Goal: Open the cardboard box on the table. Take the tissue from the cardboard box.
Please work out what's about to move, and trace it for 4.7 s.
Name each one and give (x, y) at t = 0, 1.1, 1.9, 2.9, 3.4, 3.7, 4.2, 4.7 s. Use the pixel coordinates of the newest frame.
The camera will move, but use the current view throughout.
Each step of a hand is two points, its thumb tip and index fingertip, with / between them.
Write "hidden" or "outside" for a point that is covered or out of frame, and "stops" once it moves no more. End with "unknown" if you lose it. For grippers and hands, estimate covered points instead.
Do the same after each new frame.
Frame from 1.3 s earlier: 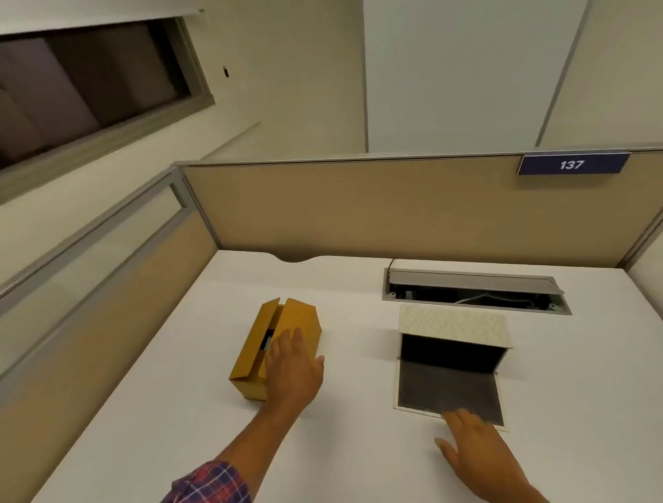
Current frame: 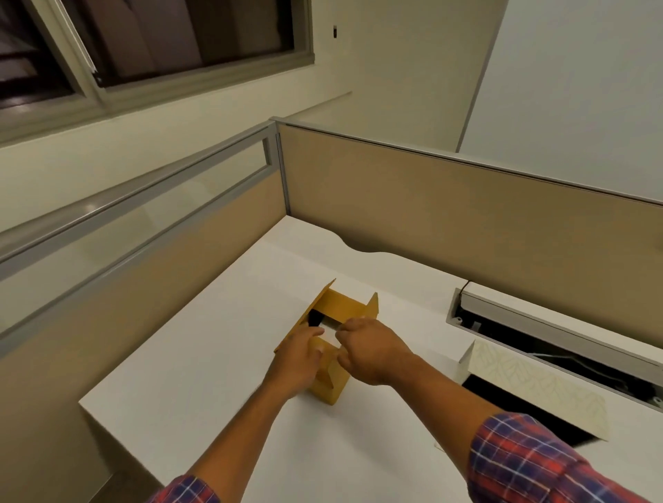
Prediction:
brown cardboard box: (331, 342) (318, 352) (329, 357) (330, 352) (331, 353) (332, 354) (328, 356) (324, 352)
stack of white tissues: (329, 333) (329, 333) (329, 333) (335, 345) (338, 347) (339, 346) (335, 343) (328, 318)
left hand: (317, 340)/(321, 328) (277, 381)/(288, 319) (293, 383)/(288, 324) (351, 352)/(328, 343) (358, 351)/(335, 346) (358, 340)/(344, 348) (352, 331)/(344, 343) (326, 300)/(333, 306)
right hand: (336, 348)/(348, 348) (327, 349)/(342, 333) (350, 320)/(363, 310) (352, 371)/(380, 336) (354, 372)/(381, 338) (356, 372)/(383, 339) (357, 373)/(385, 341) (359, 335)/(368, 320)

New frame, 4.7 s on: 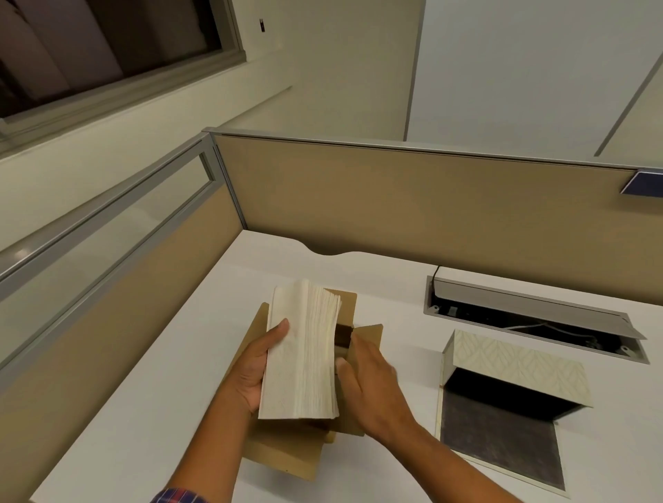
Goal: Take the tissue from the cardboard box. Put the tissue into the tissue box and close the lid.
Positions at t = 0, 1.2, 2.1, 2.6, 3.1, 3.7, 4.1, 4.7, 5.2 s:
stack of white tissues: (299, 353) (475, 451) (510, 457) (508, 417) (507, 413) (512, 414) (523, 429) (523, 429) hidden
patterned tissue box with hinged lid: (510, 397) (510, 397) (510, 397) (510, 397) (510, 397) (510, 397) (522, 382) (522, 409) (520, 428)
left hand: (295, 329)/(305, 329) (457, 401)/(475, 412) (469, 436)/(454, 435) (468, 395)/(453, 409) (467, 387)/(447, 399) (455, 384)/(439, 369) (459, 370)/(471, 364) (455, 380)/(456, 386) (465, 408)/(459, 419)
right hand: (337, 359)/(345, 338) (470, 468)/(495, 432) (578, 466)/(566, 474) (574, 425)/(563, 426) (566, 418)/(565, 420) (583, 415)/(589, 405) (603, 408)/(590, 394) (614, 442)/(592, 451) (603, 466)/(573, 494)

